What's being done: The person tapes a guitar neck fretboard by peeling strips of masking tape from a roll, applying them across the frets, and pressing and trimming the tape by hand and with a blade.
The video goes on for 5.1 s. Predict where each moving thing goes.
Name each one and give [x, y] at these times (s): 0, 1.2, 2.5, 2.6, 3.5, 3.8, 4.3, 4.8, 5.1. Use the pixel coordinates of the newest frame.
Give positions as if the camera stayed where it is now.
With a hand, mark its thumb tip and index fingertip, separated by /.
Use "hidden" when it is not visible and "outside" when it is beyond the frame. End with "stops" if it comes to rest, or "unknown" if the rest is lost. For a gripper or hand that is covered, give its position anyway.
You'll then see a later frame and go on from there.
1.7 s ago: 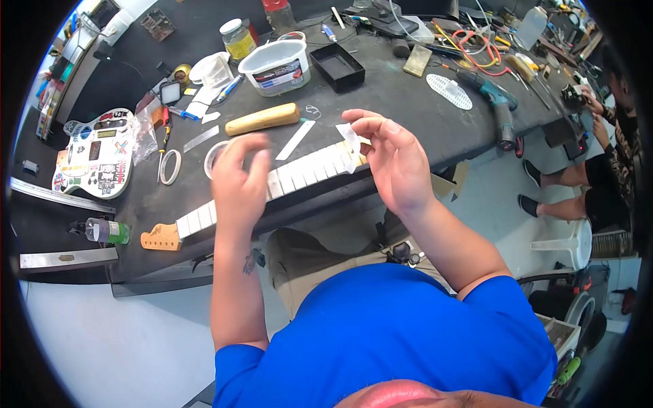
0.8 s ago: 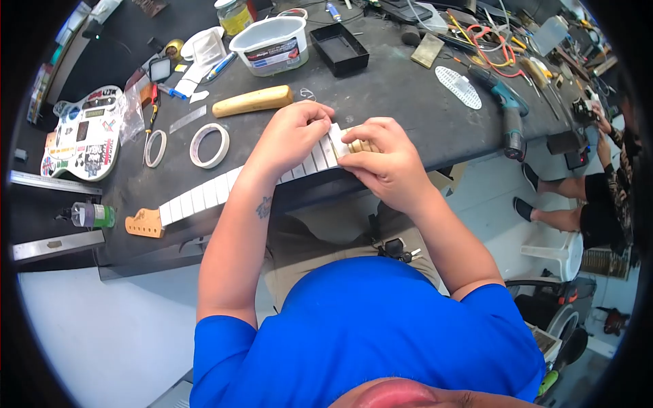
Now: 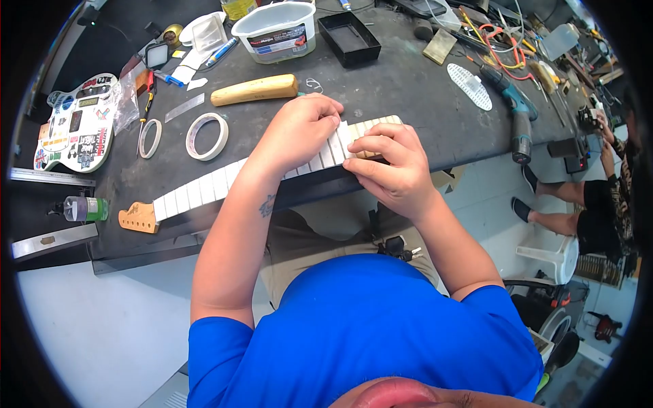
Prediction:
left hand: [336, 119]/[334, 123] [335, 119]/[333, 124] [335, 118]/[331, 124] [335, 117]/[331, 123] [335, 118]/[330, 125] [334, 120]/[329, 122] [334, 169]/[341, 141] [346, 201]/[344, 153] [342, 208]/[342, 162]
right hand: [359, 171]/[353, 167] [361, 173]/[357, 167] [359, 172]/[356, 167] [359, 171]/[357, 166] [357, 170]/[356, 166] [358, 180]/[356, 167] [369, 173]/[375, 151] stops

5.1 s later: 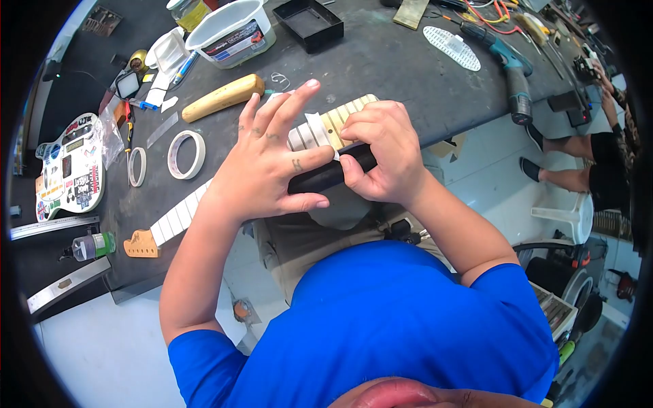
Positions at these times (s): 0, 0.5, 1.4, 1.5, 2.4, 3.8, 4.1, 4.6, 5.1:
steel snap-off blade: hidden [277, 99] [258, 93] [256, 93] [299, 140] [317, 170] [324, 181] [290, 124] [315, 166]
left hand: [327, 205]/[320, 155] [325, 172]/[306, 120] [251, 117]/[244, 121] [250, 104]/[245, 108] [288, 140]/[288, 137] [313, 170]/[307, 161] [324, 190]/[320, 182] [277, 128]/[275, 121] [304, 172]/[303, 166]
right hand: [347, 157]/[347, 134] [344, 156]/[346, 135] [348, 155]/[353, 135] [351, 150]/[356, 130] [347, 151]/[351, 130] [346, 150]/[351, 134] [353, 146]/[353, 130] [355, 145]/[345, 140] [368, 151]/[355, 136]

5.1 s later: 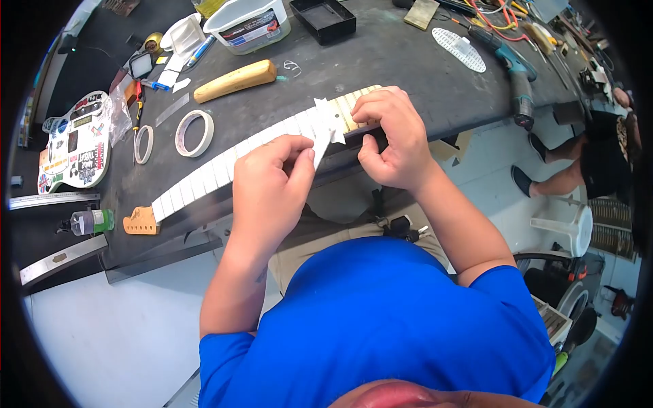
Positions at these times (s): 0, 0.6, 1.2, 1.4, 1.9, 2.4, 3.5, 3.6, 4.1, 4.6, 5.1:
steel snap-off blade: [320, 150] [330, 156] [286, 99] stops
thin masking tape offcut: hidden hidden hidden hidden [331, 90] [332, 48] [334, 39] [334, 38] [365, 77] [289, 145] [238, 167]
left hand: [310, 152]/[309, 147] [325, 169]/[323, 161] [273, 112]/[271, 106] [322, 127]/[321, 120] [328, 140]/[324, 128] [332, 141]/[323, 118] [342, 137]/[320, 103] [345, 135]/[320, 99] [341, 117]/[318, 102] [265, 146]/[273, 149] [225, 149]/[228, 151]
right hand: [373, 137]/[361, 120] [371, 136]/[362, 120] [358, 136]/[350, 131] [353, 137]/[347, 135] [337, 77]/[341, 77] [341, 37]/[342, 38] [343, 27]/[344, 26] [345, 24]/[346, 24] [389, 64]/[388, 56] [305, 148]/[301, 144] [257, 187]/[249, 190]

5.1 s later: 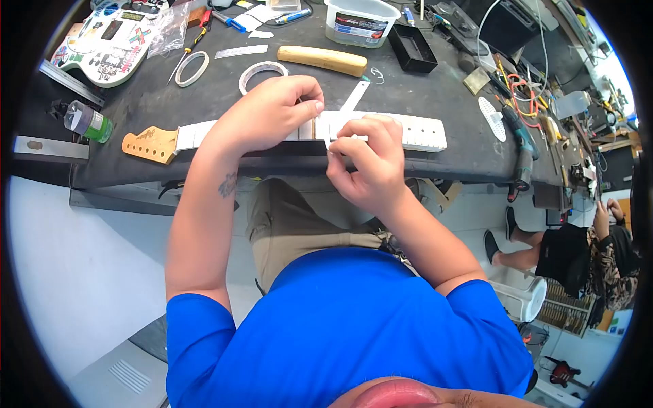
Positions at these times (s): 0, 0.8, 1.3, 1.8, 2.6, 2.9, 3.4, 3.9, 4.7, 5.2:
thin masking tape offcut: [325, 129] [315, 126] [312, 122] [312, 125] [311, 125] [311, 125] [311, 127] [311, 127] [310, 125] [317, 129]
left hand: [320, 107]/[314, 111] [313, 102]/[309, 106] [308, 98]/[306, 102] [312, 102]/[305, 105] [313, 102]/[305, 108] [313, 104]/[306, 108] [312, 104]/[305, 109] [312, 104]/[306, 108] [309, 114]/[306, 118] [310, 117]/[303, 122]
right hand: [335, 153]/[336, 151] [320, 149]/[317, 146] [318, 150]/[312, 142] [320, 154]/[312, 140] [318, 151]/[314, 145] [317, 152]/[314, 145] [319, 154]/[314, 144] [319, 154]/[314, 145] [317, 151]/[318, 152] [320, 157]/[312, 149]

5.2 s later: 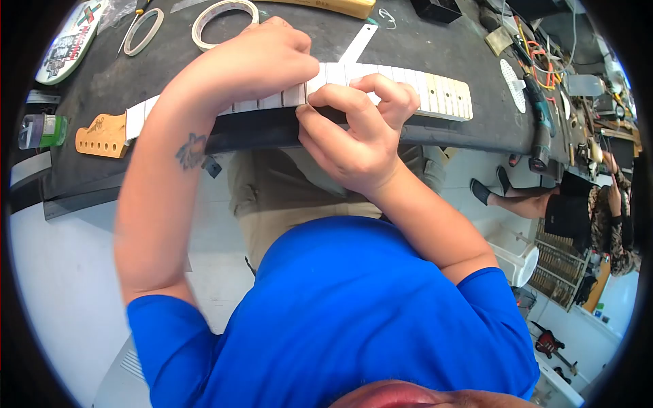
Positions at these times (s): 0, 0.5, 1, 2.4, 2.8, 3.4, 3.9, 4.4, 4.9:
wide masking tape roll: [225, 22] [225, 22] [225, 22] [284, 23] [346, 51] [312, 99] [316, 108] [341, 98] [283, 71]
left hand: [300, 70]/[289, 78] [297, 115]/[284, 76] [307, 102]/[294, 69] [255, 71]/[262, 59] [331, 129]/[346, 102] [320, 166]/[327, 147] [334, 168]/[334, 150] [329, 148]/[321, 129] [311, 122]/[311, 100]
right hand: [316, 125]/[305, 117] [324, 145]/[324, 146] [326, 148]/[332, 147] [478, 104]/[484, 88] [426, 109]/[453, 79] [370, 135]/[390, 126] [368, 121]/[371, 109] [390, 110]/[407, 105] [370, 136]/[378, 75]

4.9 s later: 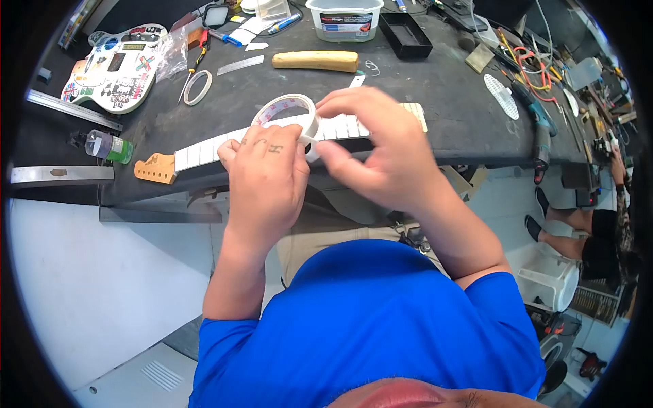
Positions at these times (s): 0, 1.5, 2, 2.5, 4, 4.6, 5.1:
wide masking tape roll: [286, 120] [273, 83] stops
piece of masking tape: hidden [407, 116] [401, 119] [385, 111] [381, 117] stops
left hand: [302, 148]/[300, 135] [396, 101]/[394, 101] [397, 103]/[396, 105] [380, 99]/[380, 101] [370, 101]/[368, 103] [365, 100]/[369, 103] [372, 101]/[368, 104]
right hand: [328, 149]/[324, 114] [440, 108]/[410, 100] [416, 103]/[409, 103] [409, 126]/[397, 101] [392, 141]/[390, 137] stops

